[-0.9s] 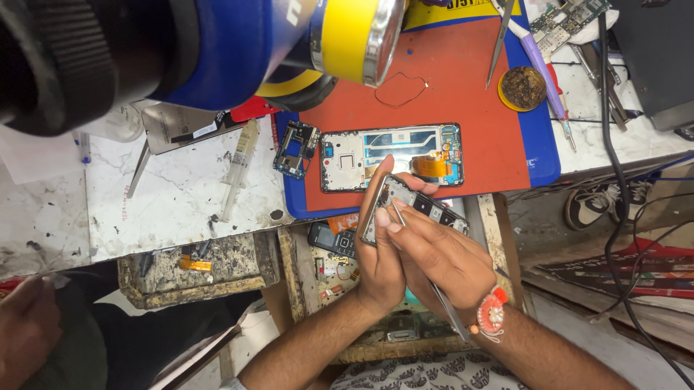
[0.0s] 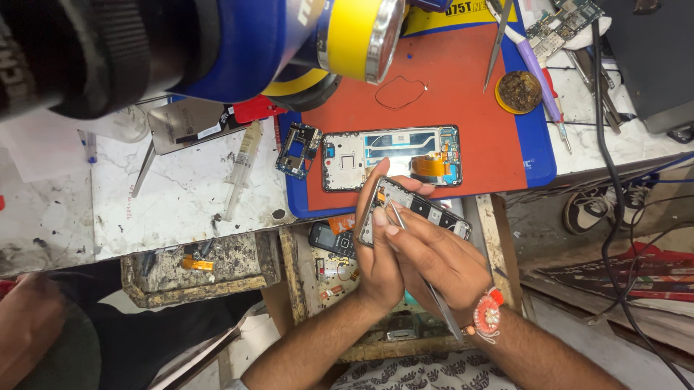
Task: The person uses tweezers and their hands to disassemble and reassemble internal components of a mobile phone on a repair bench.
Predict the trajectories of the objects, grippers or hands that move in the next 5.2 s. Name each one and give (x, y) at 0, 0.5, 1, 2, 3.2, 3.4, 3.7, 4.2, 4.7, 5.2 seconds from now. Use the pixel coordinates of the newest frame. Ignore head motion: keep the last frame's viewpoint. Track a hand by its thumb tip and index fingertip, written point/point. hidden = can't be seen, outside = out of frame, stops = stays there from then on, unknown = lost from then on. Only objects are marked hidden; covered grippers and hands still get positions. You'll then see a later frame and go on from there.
metal tweezers: (429, 280) (447, 276) (454, 235) (502, 218) (540, 183) (537, 179) (479, 183) (394, 174) (392, 170) (415, 224)
black and silver phone frame: (414, 214) (396, 222) (402, 230) (405, 232) (399, 81) stops
white and blue phone frame with orange flex cable: (391, 158) (391, 158) (391, 158) (391, 158) (391, 158) (391, 158) (391, 158) (424, 161) stops
tiny phone component with orange flex: (381, 198) (397, 202) (415, 206) (438, 193) (496, 155) (490, 155) (426, 161) (363, 162) (368, 179) (373, 195)
left hand: (377, 210)/(386, 162) (377, 206)/(395, 168) (393, 209)/(399, 172) (400, 221)/(375, 175) (364, 134)/(333, 75) (350, 200)/(307, 163) (383, 215)/(344, 182) (363, 192)/(353, 171) (360, 191)/(353, 177) (381, 222)/(372, 205)
right hand: (394, 243)/(392, 226) (407, 234)/(411, 218) (417, 220)/(422, 205) (451, 201)/(456, 190) (493, 165)/(503, 154) (489, 164)/(502, 151) (434, 169)/(441, 159) (376, 171)/(372, 161) (372, 167)/(370, 156) (380, 216)/(381, 201)

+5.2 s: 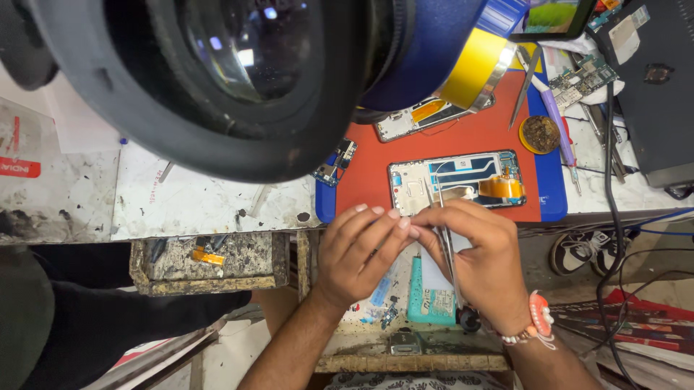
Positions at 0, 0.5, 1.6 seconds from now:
metal tweezers: (446, 244) (480, 248) (469, 143)
tiny phone component with orange flex: (403, 212) (404, 228) hidden
right hand: (411, 232)/(415, 218) (443, 217)/(439, 188) (428, 156)/(430, 157)

